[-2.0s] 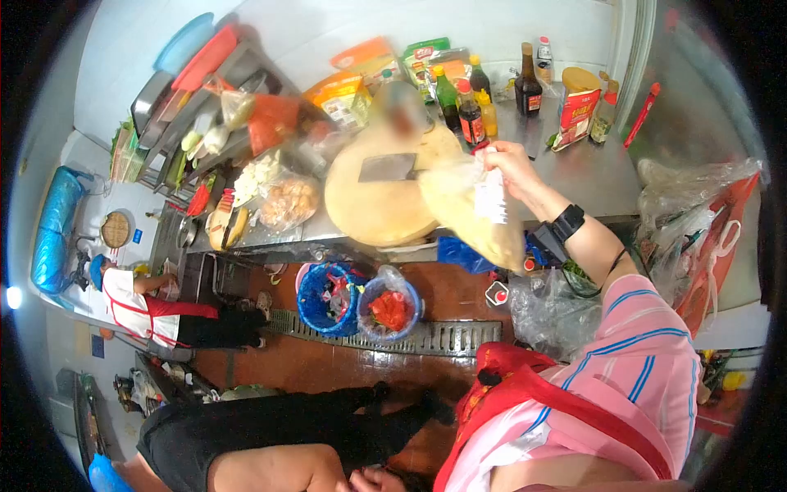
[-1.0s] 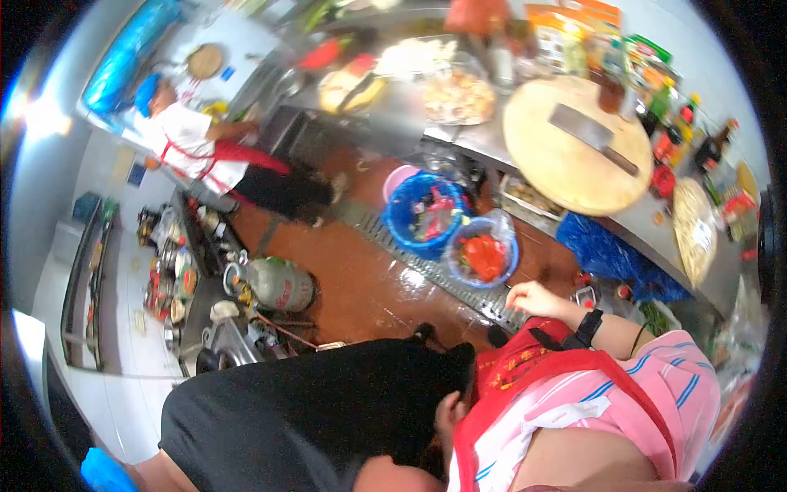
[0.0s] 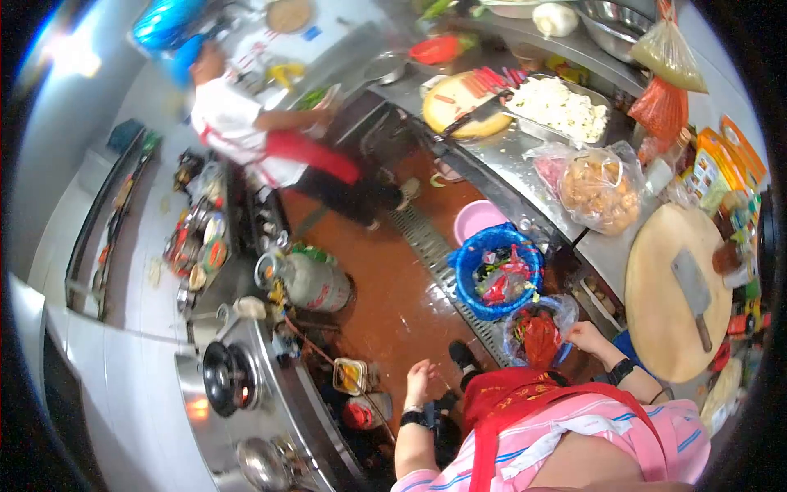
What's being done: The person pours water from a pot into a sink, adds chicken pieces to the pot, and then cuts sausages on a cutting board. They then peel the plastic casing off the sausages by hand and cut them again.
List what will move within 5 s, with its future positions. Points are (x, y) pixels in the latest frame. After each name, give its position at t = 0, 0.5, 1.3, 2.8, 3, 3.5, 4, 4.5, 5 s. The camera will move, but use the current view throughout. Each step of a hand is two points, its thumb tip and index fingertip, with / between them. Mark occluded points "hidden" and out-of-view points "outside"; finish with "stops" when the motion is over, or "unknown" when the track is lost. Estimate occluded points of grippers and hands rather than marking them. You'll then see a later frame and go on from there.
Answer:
left hand: (425, 362)/(428, 360) (351, 361)/(354, 364) (323, 324)/(325, 326) (341, 106)/(344, 107) (366, 122)/(369, 123) (356, 174)/(359, 175) (371, 207)/(373, 209) (378, 211)/(380, 212) (378, 214)/(380, 216)
right hand: (564, 337)/(564, 340) (461, 301)/(462, 302) (414, 215)/(416, 219) (369, 117)/(370, 120) (396, 148)/(397, 151) (419, 161)/(419, 164) (453, 165)/(457, 166) (484, 156)/(486, 158) (506, 187)/(513, 194)

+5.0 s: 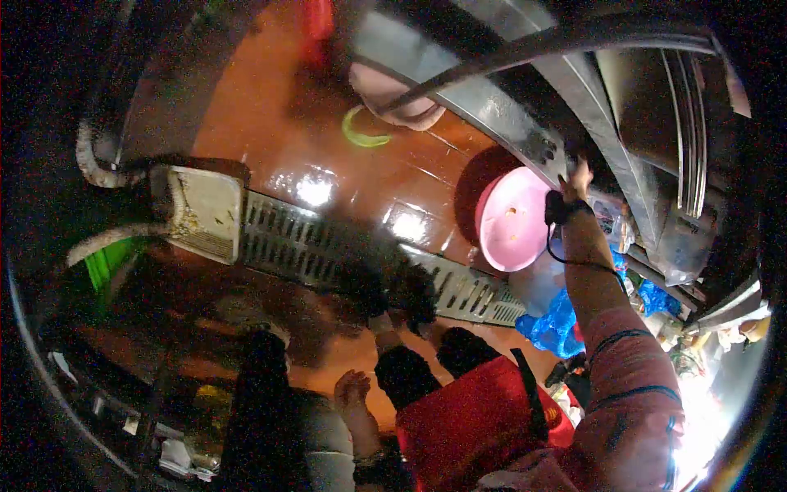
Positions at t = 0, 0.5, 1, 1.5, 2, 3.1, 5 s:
left hand: (353, 381)/(352, 372) (345, 370)/(342, 363) (341, 365)/(340, 357) (372, 453)/(370, 436) unknown
right hand: (582, 153)/(580, 156) (606, 134)/(614, 141) (585, 135)/(599, 134) (551, 244)/(548, 221) unknown

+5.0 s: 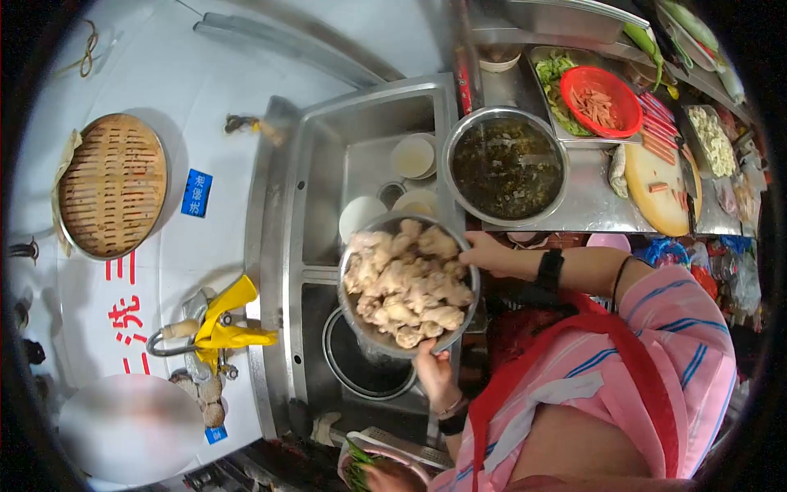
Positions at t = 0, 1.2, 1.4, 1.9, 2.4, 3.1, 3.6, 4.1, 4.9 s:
steel bowl of chicken pieces: (408, 283) (441, 277) (443, 279) (446, 277) (453, 273) stops
cleaver with black handle: (689, 184) (689, 184) (689, 184) hidden hidden (720, 192) (733, 220) stops
peeled sausage: (658, 187) (658, 187) (658, 187) hidden hidden (680, 189) hidden hidden (668, 190)
left hand: (429, 359)/(424, 350) (454, 332)/(457, 327) (458, 330)/(460, 323) (469, 340)/(469, 326) (560, 258)/(559, 253) (681, 196)/(678, 189) (700, 202)/(701, 171) (700, 196)/(701, 166) (680, 172)/(674, 151)
right hand: (456, 263)/(450, 253) (544, 207)/(532, 216) (563, 217)/(552, 225) (625, 247)/(620, 252) (680, 223)/(679, 218) (714, 251)/(718, 231) (727, 266)/(726, 246) (728, 261)/(725, 240) (729, 268)/(728, 251)

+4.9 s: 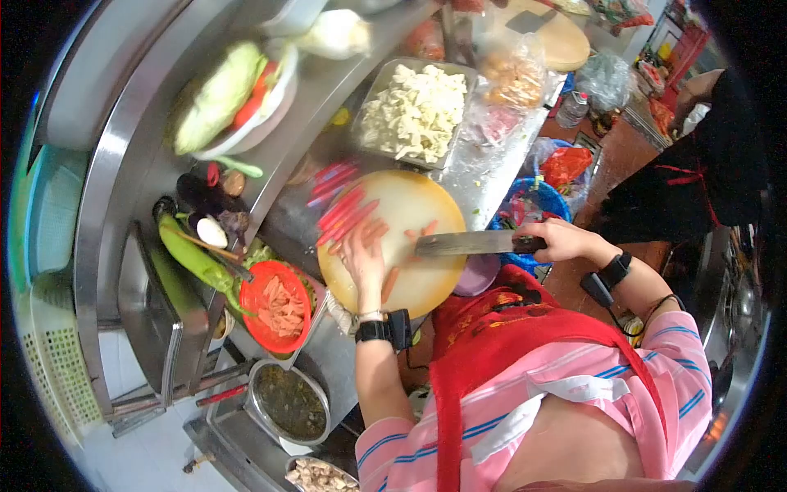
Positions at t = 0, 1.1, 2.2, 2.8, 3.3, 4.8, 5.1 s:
cleaver with black handle: (465, 244) (418, 263) (414, 270) (413, 271) (418, 271) stops
peeled sausage: (390, 283) (402, 278) stops
left hand: (387, 243)/(363, 230) (404, 286)/(401, 280) (404, 285)/(402, 280) (402, 286)/(399, 282) (399, 288)/(394, 284) (404, 289)/(403, 284) (405, 287)/(403, 283)
right hand: (535, 255)/(516, 240) (471, 265)/(474, 255) (464, 275)/(466, 264) (465, 275)/(467, 266) (466, 275)/(468, 264) (468, 267)/(470, 253) (471, 273)/(470, 260)

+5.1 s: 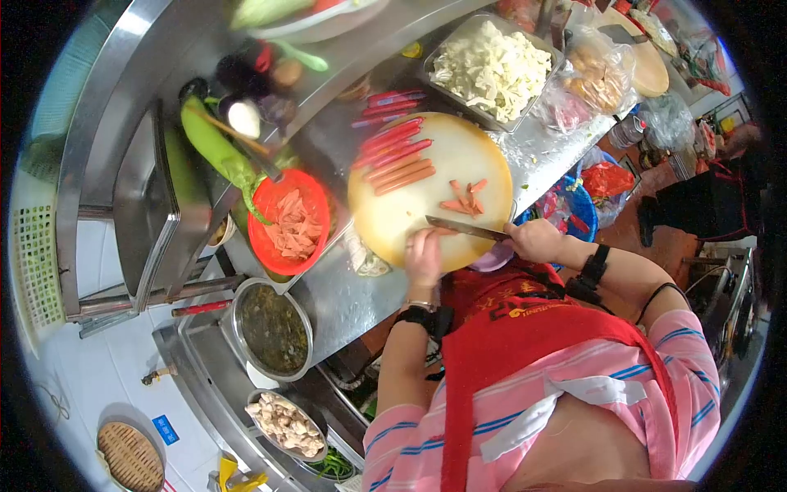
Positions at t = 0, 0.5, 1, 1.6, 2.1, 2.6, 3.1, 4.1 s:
cleaver with black handle: (466, 229) (468, 228) (455, 222) (450, 231) (459, 234) (465, 217) (458, 228) (451, 224)
right hand: (509, 245)/(512, 232) (510, 244)/(515, 232) (496, 238)/(501, 229) (496, 247)/(496, 235) (509, 248)/(508, 238) (504, 237)/(509, 227) (501, 243)/(504, 234) (495, 240)/(494, 231)

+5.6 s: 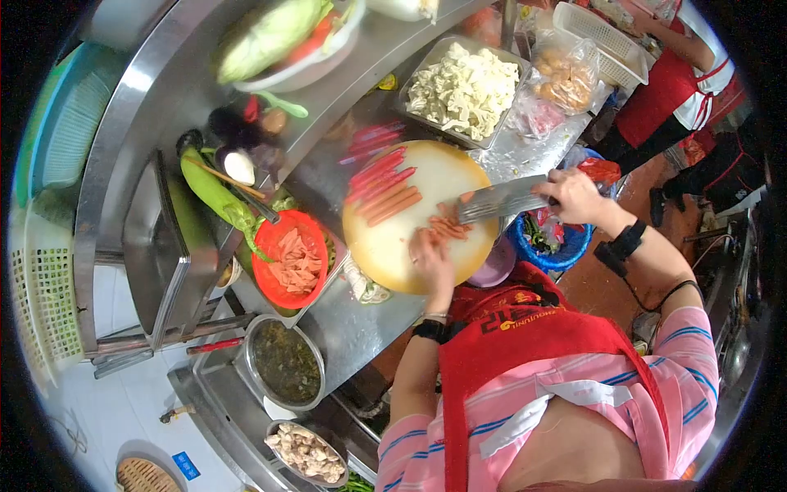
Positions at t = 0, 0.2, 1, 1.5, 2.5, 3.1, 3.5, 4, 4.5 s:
cleaver with black handle: (502, 199) (520, 190) (357, 220) (418, 240) (470, 221) (461, 239) (449, 240) stops
bunch of sausage slices: (448, 224) (455, 220) (303, 260) (295, 264) stops
peeled sausage: (393, 210) (393, 210) (393, 210) (393, 210) (420, 243) (426, 252) stops
left hand: (442, 241)/(425, 229) (457, 223)/(435, 209) (311, 236)/(303, 232) (325, 238)/(322, 232) (414, 251)/(413, 240) (424, 258)/(422, 254) stops
right hand: (554, 209)/(538, 191) (566, 193)/(546, 181) (409, 217)/(388, 212) (478, 239)/(465, 229) (514, 244)/(511, 235) (511, 245)/(507, 235) (498, 248)/(498, 240) stops

